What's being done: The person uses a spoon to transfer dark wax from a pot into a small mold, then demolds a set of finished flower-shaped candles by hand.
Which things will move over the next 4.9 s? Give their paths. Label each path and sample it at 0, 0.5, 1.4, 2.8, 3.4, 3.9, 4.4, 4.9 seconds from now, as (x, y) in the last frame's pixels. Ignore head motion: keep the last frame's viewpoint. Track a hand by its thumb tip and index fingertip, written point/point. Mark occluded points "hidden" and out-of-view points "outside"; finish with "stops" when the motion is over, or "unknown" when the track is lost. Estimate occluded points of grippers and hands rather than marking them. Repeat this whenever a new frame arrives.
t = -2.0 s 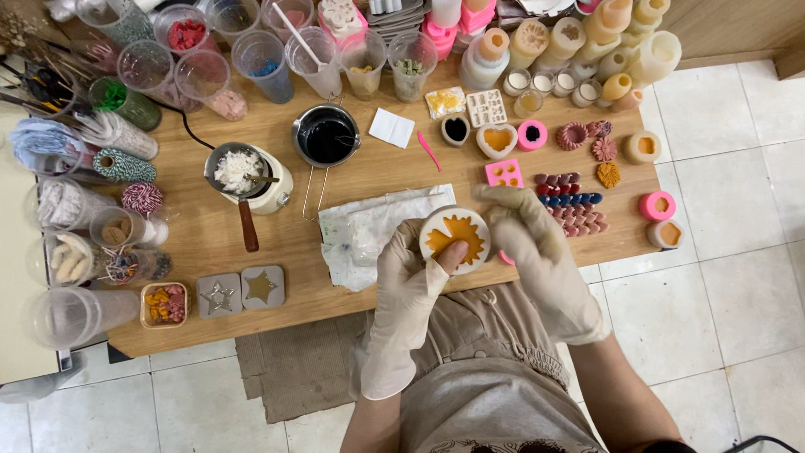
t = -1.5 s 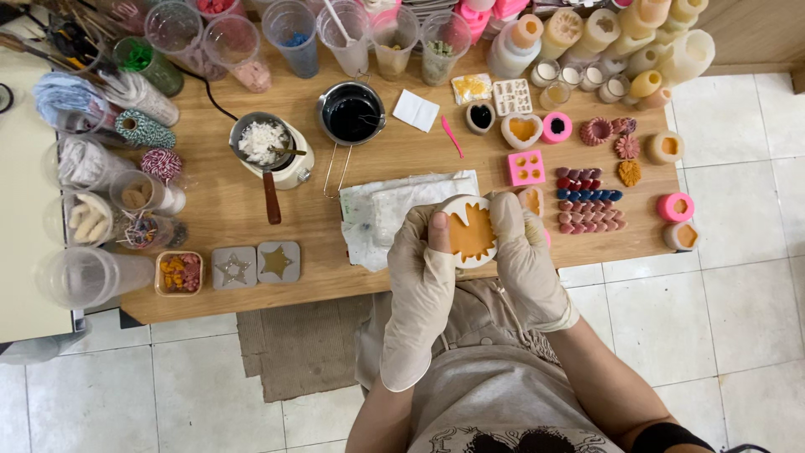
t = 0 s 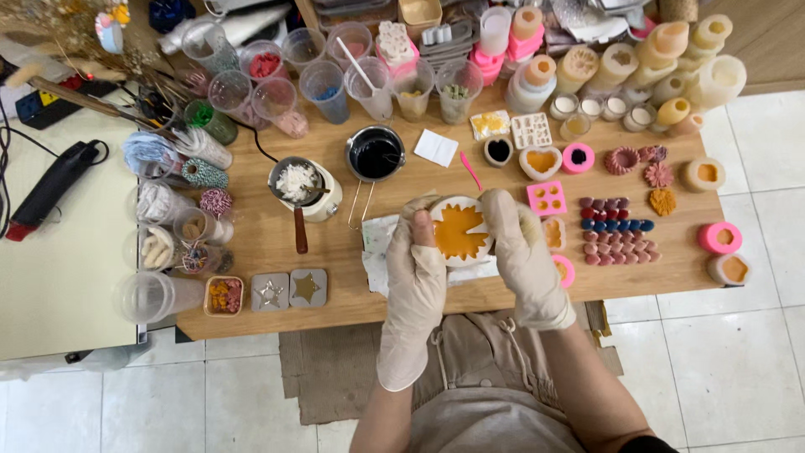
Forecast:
round white silicone flower mold: (459, 230) (495, 234) (474, 240) (441, 261) (446, 251) (454, 270) (448, 270) (454, 291)
orange daisy-shaped wax candle: (458, 232) (493, 234) (473, 240) (441, 261) (448, 250) (454, 272) (448, 270) (454, 291)
left hand: (418, 220)/(437, 208) (463, 215)/(476, 205) (445, 217)/(458, 205) (404, 241)/(421, 230) (406, 247)/(423, 226) (417, 252)/(437, 261) (405, 243)/(435, 251) (431, 249)/(447, 256)
right hand: (501, 202)/(483, 207) (527, 220)/(513, 231) (513, 233)/(504, 219) (476, 247)/(463, 237) (486, 242)/(472, 232) (487, 248)/(472, 251) (483, 242)/(476, 261) (479, 262)/(470, 258)

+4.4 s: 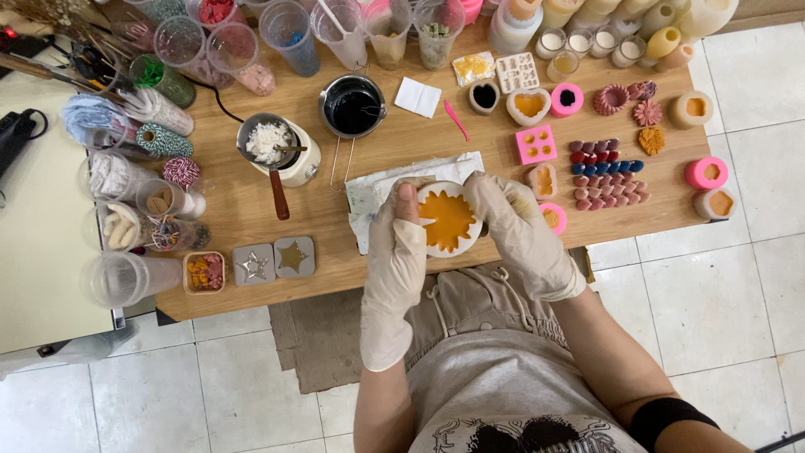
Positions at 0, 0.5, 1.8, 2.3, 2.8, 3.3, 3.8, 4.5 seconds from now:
round white silicone flower mold: (447, 219) (454, 239) (429, 185) (431, 196) (420, 187) (421, 188) (421, 184) (425, 197)
orange daisy-shaped wax candle: (447, 219) (454, 239) (430, 185) hidden hidden hidden hidden hidden
left hand: (401, 189)/(432, 200) (432, 192)/(445, 202) (404, 196)/(415, 188) (392, 190)/(421, 190) (413, 182)/(406, 169) (413, 184)/(406, 175) (413, 197)/(400, 185) (418, 192)/(404, 195)
right hand: (481, 187)/(474, 209) (478, 208)/(467, 207) (472, 165)/(452, 159) (450, 196)/(437, 172) (428, 183)/(426, 175) (429, 184)/(433, 177) (430, 189)/(431, 173) (436, 192)/(429, 178)

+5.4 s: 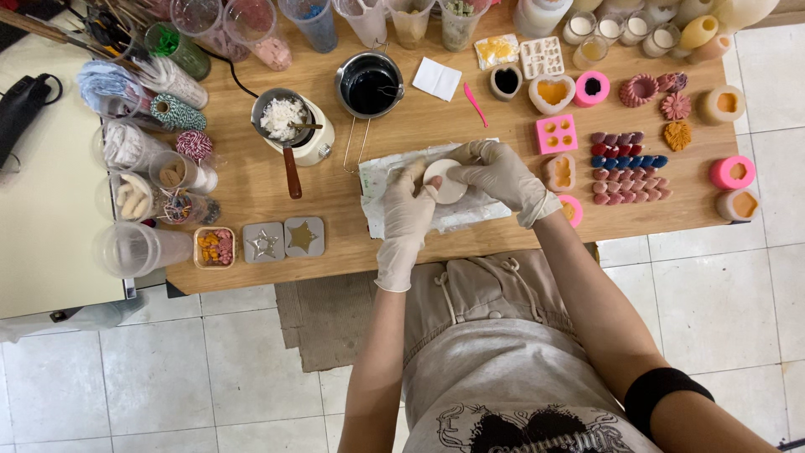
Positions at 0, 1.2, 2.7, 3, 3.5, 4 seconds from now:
round white silicone flower mold: (445, 181) (443, 180) (430, 185) (422, 188) (429, 197) (461, 198)
orange daisy-shaped wax candle: hidden (444, 170) (457, 173) (486, 161) (524, 164) (680, 172)
left hand: (437, 178)/(425, 164) (406, 181)/(443, 170) (409, 191)/(428, 174) (385, 178)/(423, 168) (403, 185)/(437, 178) (439, 179)/(467, 182)
right hand: (457, 176)/(451, 164) (460, 195)/(461, 174) (459, 201)/(462, 149) (520, 144)/(479, 146) (555, 157)/(536, 152) (705, 173)/(696, 168)

